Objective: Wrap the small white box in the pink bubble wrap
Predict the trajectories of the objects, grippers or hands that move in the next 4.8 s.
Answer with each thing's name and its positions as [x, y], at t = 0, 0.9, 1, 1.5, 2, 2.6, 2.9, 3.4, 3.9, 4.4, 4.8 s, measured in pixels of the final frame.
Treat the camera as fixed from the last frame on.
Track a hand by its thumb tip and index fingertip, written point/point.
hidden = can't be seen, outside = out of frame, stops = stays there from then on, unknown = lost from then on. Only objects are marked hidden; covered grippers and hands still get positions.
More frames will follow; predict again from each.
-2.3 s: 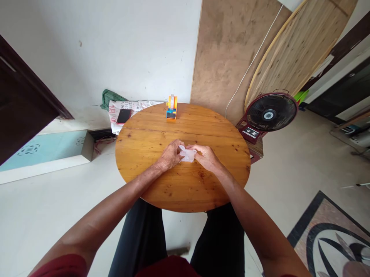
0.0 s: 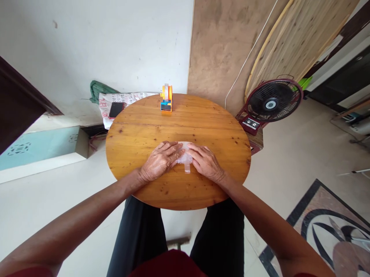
small white box in pink bubble wrap: [184, 154] [184, 150] [184, 146] [183, 142] [182, 139] [184, 140] [184, 140] [183, 139] [185, 140] [186, 141] [188, 146]
left hand: [178, 159]/[186, 152] [184, 153]/[184, 146] [187, 148]/[184, 143] [186, 139]/[187, 139] [185, 135]/[186, 136] [188, 140]/[189, 137] [187, 139]/[189, 138] [186, 137]/[188, 137] [187, 136]/[191, 139] [188, 141]/[192, 140] [192, 149]/[193, 147]
right hand: [194, 158]/[184, 152] [192, 149]/[187, 149] [191, 143]/[190, 146] [189, 140]/[188, 139] [189, 143]/[188, 133] [187, 146]/[184, 137] [188, 142]/[183, 136] [187, 147]/[189, 132] [189, 143]/[188, 137] [195, 136]/[198, 126] [197, 134]/[195, 132]

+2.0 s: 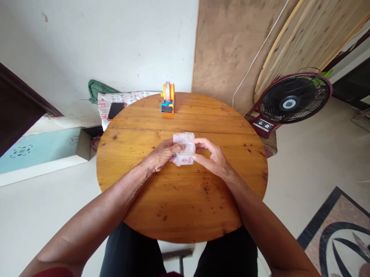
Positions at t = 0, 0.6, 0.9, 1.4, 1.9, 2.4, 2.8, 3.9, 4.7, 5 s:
small white box in pink bubble wrap: [184, 149] [187, 152] [187, 151] [185, 151] [188, 152] [189, 154] [192, 160] [190, 158] [187, 156] [184, 152]
left hand: [188, 146]/[189, 145] [192, 152]/[193, 147] [190, 151]/[193, 147] [189, 149]/[191, 146] [190, 149]/[195, 150] [191, 156]/[197, 151] [196, 165]/[197, 160] [196, 159]/[197, 155] [193, 150]/[193, 147] [189, 145]/[190, 144]
right hand: [193, 156]/[192, 143] [191, 160]/[187, 148] [191, 156]/[186, 147] [190, 162]/[193, 143] [193, 157]/[191, 148] [201, 149]/[204, 134] [202, 145]/[200, 143] [204, 149]/[199, 149] [198, 154]/[192, 154] [190, 158]/[187, 150]

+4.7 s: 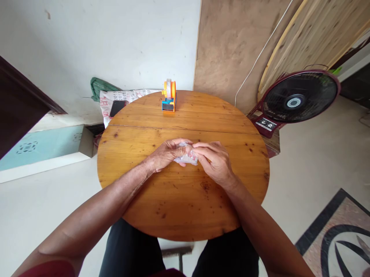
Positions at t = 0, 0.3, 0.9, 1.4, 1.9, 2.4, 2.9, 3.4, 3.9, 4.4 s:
left hand: [193, 149]/[193, 145] [189, 144]/[190, 143] [188, 140]/[192, 138] [186, 139]/[185, 143] [188, 145]/[189, 145] [192, 155]/[194, 153] [189, 153]/[192, 154] [186, 156]/[192, 155] [179, 144]/[182, 143] [187, 149]/[184, 144]
right hand: [198, 152]/[192, 153] [190, 157]/[187, 148] [192, 157]/[199, 132] [189, 161]/[190, 143] [189, 161]/[190, 142] [187, 160]/[189, 143] [188, 161]/[189, 142] [189, 161]/[189, 142] [189, 164]/[189, 141] [191, 161]/[190, 140]

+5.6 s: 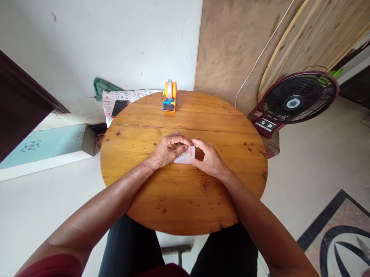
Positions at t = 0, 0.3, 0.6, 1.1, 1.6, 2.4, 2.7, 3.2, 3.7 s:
left hand: [190, 147]/[191, 147] [188, 145]/[189, 147] [188, 149]/[189, 151] [185, 156]/[193, 154] [187, 146]/[189, 142] [176, 133]/[176, 133] [187, 144]/[183, 143] [188, 152]/[186, 145] [168, 140]/[166, 137]
right hand: [191, 159]/[189, 142] [190, 159]/[189, 141] [189, 160]/[188, 142] [191, 160]/[188, 142] [190, 160]/[188, 142] [213, 133]/[206, 135] [211, 134]/[207, 135] [209, 137]/[207, 135] [207, 137]/[206, 135]

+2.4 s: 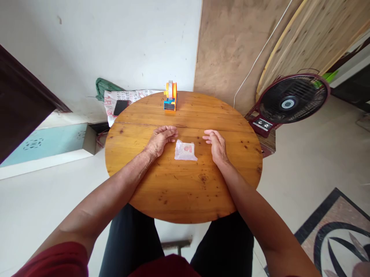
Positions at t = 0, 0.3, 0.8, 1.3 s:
left hand: [177, 131]/[176, 131] [186, 141]/[183, 140] [188, 148]/[186, 142] [170, 138]/[167, 134]

